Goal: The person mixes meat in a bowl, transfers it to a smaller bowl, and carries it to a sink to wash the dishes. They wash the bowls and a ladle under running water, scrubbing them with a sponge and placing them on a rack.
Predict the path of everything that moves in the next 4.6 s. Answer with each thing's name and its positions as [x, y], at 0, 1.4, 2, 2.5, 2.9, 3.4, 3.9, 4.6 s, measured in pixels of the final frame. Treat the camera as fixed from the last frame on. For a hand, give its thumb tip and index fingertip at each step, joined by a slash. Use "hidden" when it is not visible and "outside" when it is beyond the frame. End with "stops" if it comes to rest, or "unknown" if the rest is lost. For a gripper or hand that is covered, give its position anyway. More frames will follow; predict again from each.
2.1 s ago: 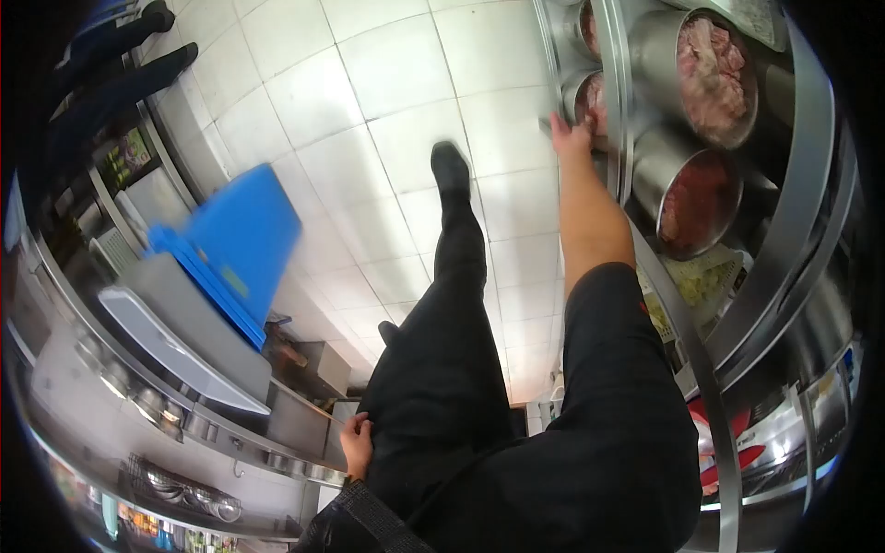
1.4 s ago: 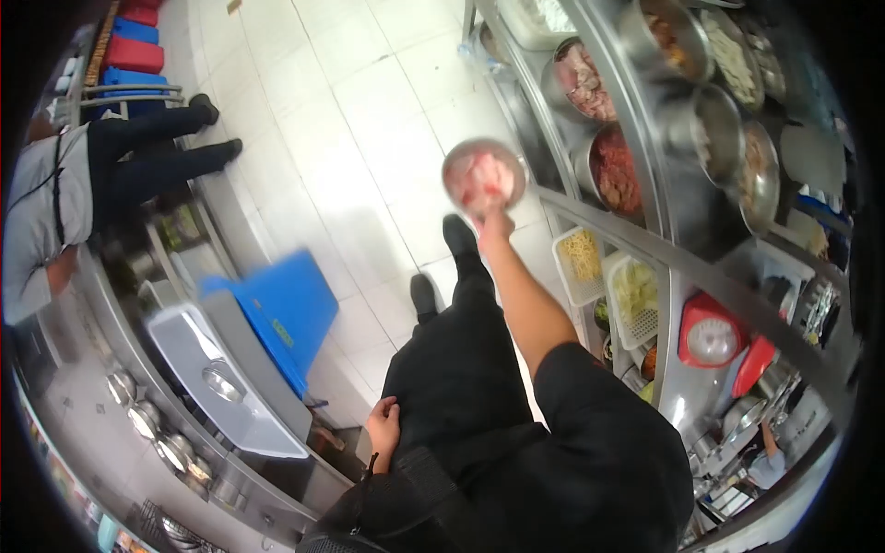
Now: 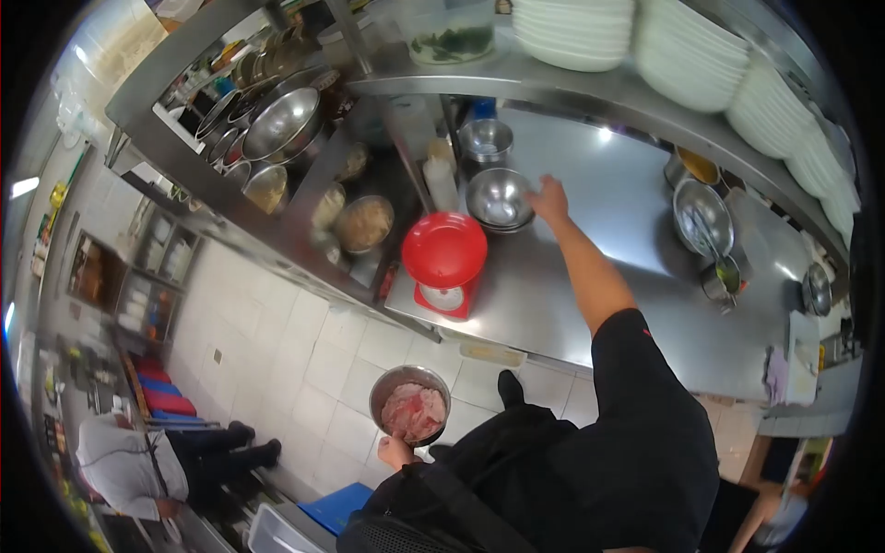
large steel pot: [411, 405] [411, 381] [429, 393] [421, 384] [425, 380] [437, 386] [435, 390] [443, 385]
raw chicken piece: hidden hidden hidden [406, 396] [423, 376] [493, 329] [491, 346] [491, 346]
left hand: [401, 429]/[394, 433] [382, 403]/[372, 414] [393, 399]/[387, 405] [384, 395]/[375, 407] [391, 395]/[385, 402] [402, 391]/[388, 405] [395, 388]/[383, 396] [400, 381]/[392, 392]
right hand: [535, 179]/[543, 177] [445, 371]/[441, 361] [440, 397]/[416, 381] [437, 380]/[426, 372] [453, 347]/[443, 337] [505, 305]/[505, 290] [436, 411]/[425, 398] [470, 408]/[449, 398]

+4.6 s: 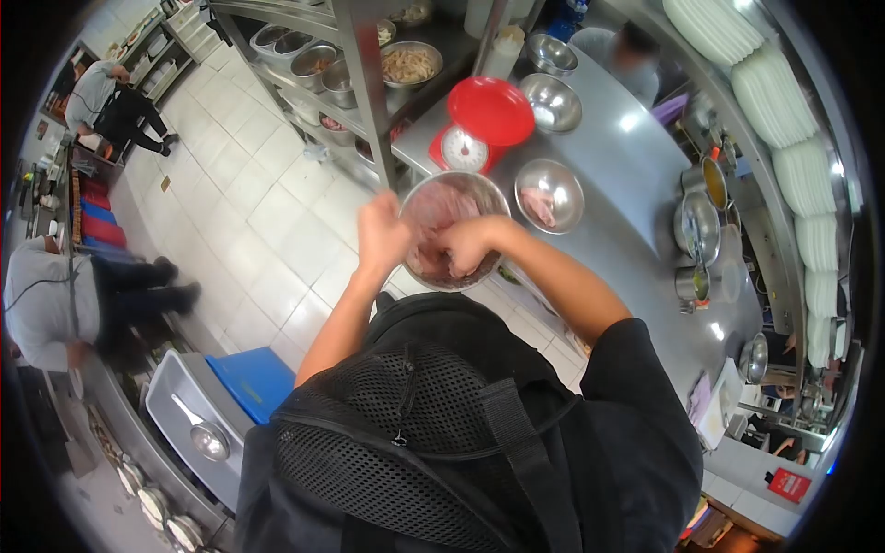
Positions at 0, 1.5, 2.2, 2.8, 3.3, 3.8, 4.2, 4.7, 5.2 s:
large steel pot: [454, 229] [466, 231] [465, 228] [472, 234] [469, 232] [471, 240] [458, 226] [464, 238] [466, 235]
raw chicken piece: [437, 252] [560, 188] [567, 195] stops
left hand: [406, 209]/[393, 218] [422, 220]/[405, 226] [419, 221]/[406, 226] [424, 229]/[410, 231] [422, 225]/[408, 230] [426, 231]/[413, 236] [413, 211]/[398, 227] [421, 222]/[406, 230] [426, 219]/[409, 232]
right hand: [460, 272]/[436, 256] [559, 180]/[554, 169] [495, 207]/[487, 196] [445, 220]/[453, 194] [443, 221]/[441, 208] [446, 237]/[443, 228] [437, 254]/[426, 234] [452, 267]/[440, 252] [468, 283]/[444, 266]

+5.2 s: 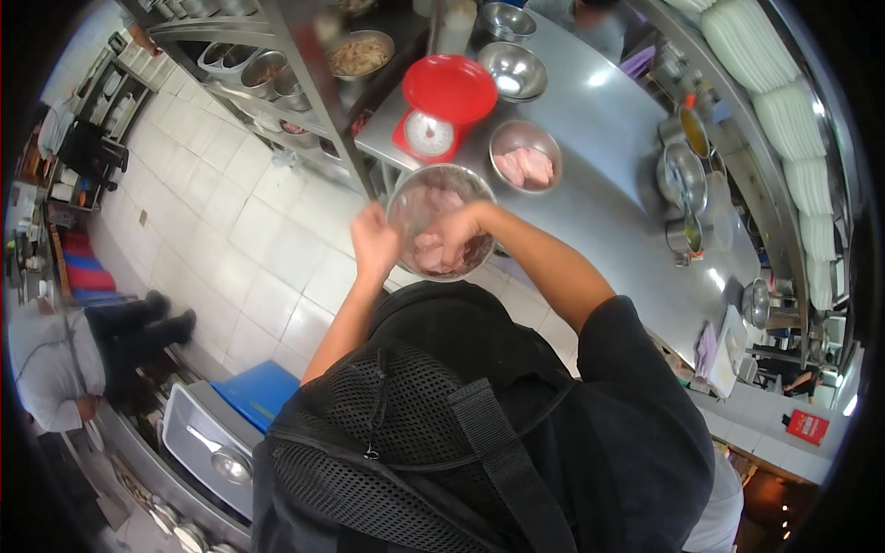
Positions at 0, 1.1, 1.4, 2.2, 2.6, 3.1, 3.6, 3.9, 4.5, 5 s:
large steel pot: [441, 221] [452, 213] [443, 216] [436, 222] [444, 219] [462, 204] [447, 201] [451, 204] [443, 213] [447, 215]
handful of raw chicken pieces: [438, 250] [521, 150] [525, 150] [528, 152] [528, 152] hidden hidden hidden hidden hidden
handful of raw chicken pieces: hidden hidden hidden [431, 208] [426, 228] [484, 165] [532, 149] [541, 146] stops
handful of raw chicken pieces: hidden hidden hidden hidden hidden hidden hidden hidden [429, 198] [412, 239]
right hand: [451, 269]/[425, 255] [532, 142]/[530, 136] [535, 133]/[531, 129] [437, 220]/[424, 204] [436, 236]/[412, 219] [486, 166]/[478, 144] [541, 145]/[545, 134] [420, 207]/[416, 191] [424, 207]/[421, 204] [415, 258]/[396, 237]

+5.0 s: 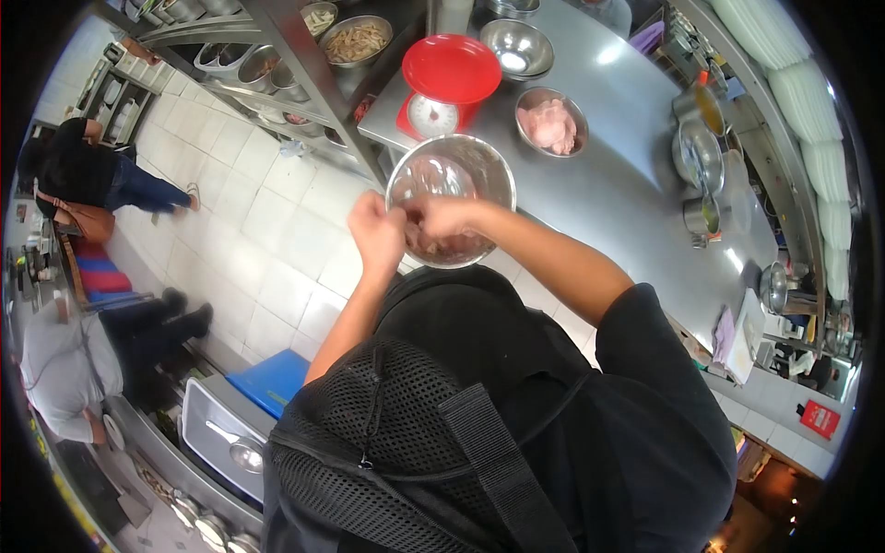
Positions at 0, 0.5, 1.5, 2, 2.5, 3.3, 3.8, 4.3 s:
large steel pot: [451, 200] [462, 191] [531, 164] [513, 176] [586, 200] [597, 218] stops
small steel mixing bowl: [550, 123] [550, 123] [550, 123] [550, 123] [550, 123] [581, 89] [541, 101] [317, 211]
handful of raw chicken pieces: [419, 225] [450, 219] [583, 95] [558, 113] [566, 112] [557, 114] [515, 143] [353, 225]
left hand: [393, 209]/[382, 218] [412, 201]/[395, 207] [485, 163]/[470, 168] [469, 181]/[455, 184] [547, 184]/[531, 181] [534, 129]/[528, 137] [487, 168]/[483, 172] [342, 252]/[337, 257]
right hand: [422, 245]/[403, 224] [452, 226]/[427, 212] [585, 77]/[570, 72] [552, 103]/[548, 97] [571, 95]/[562, 86] [563, 109]/[558, 108] [597, 196]/[592, 193] [594, 218]/[594, 219]

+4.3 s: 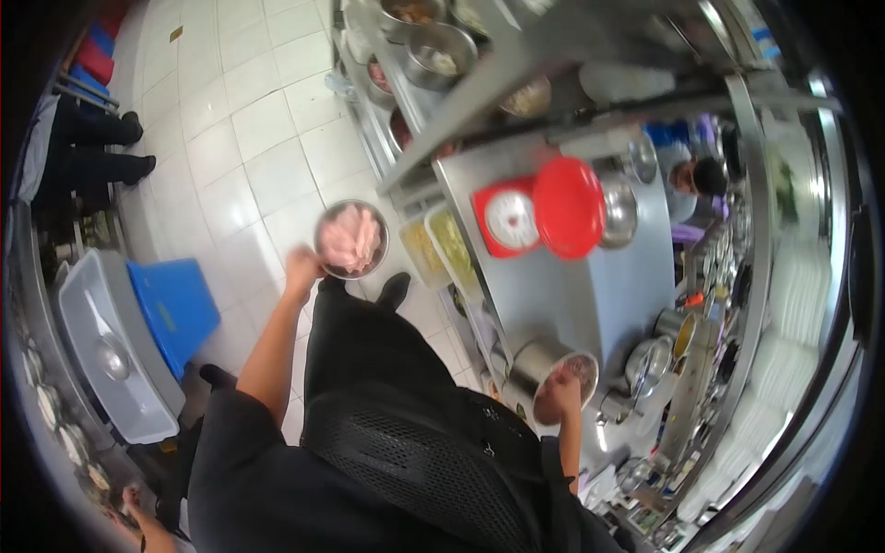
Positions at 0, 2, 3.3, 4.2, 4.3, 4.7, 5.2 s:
large steel pot: [553, 383] [567, 379] outside outside outside outside [216, 550]
left hand: [325, 254]/[316, 257] [561, 375]/[553, 371] outside outside outside outside outside
right hand: [549, 374]/[548, 374] [560, 390]/[573, 379] outside outside outside outside outside

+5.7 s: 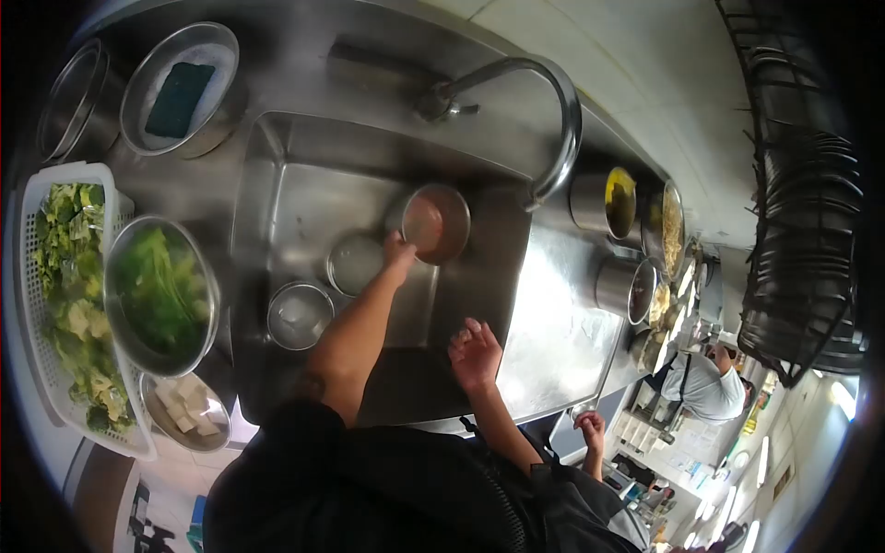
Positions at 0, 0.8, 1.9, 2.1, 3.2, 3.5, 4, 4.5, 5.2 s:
large steel pot: [434, 224] [368, 267] stops
small shiny steel bowl: [300, 315] [300, 315] [292, 310] [295, 332] [297, 325] [303, 339] [396, 264] [341, 309] [347, 307]
green scouring sponge: [180, 100] [180, 100] [180, 100] [180, 100] [180, 100] [180, 100] [180, 100] [162, 103] [235, 66]
left hand: [415, 242]/[409, 237] [396, 204]/[406, 184] [281, 329]/[275, 330] [282, 340]/[272, 339] [280, 332]/[265, 317] [288, 326]/[283, 296] [366, 265]/[358, 253] [326, 311]/[334, 308] [320, 308]/[316, 292]
right hand: [486, 318]/[472, 319] [422, 212]/[413, 208] [370, 280]/[366, 271] [386, 247]/[382, 241] [383, 275]/[379, 271] [394, 247]/[392, 241] [372, 224]/[378, 226] [161, 115]/[161, 63] [211, 89]/[218, 57]

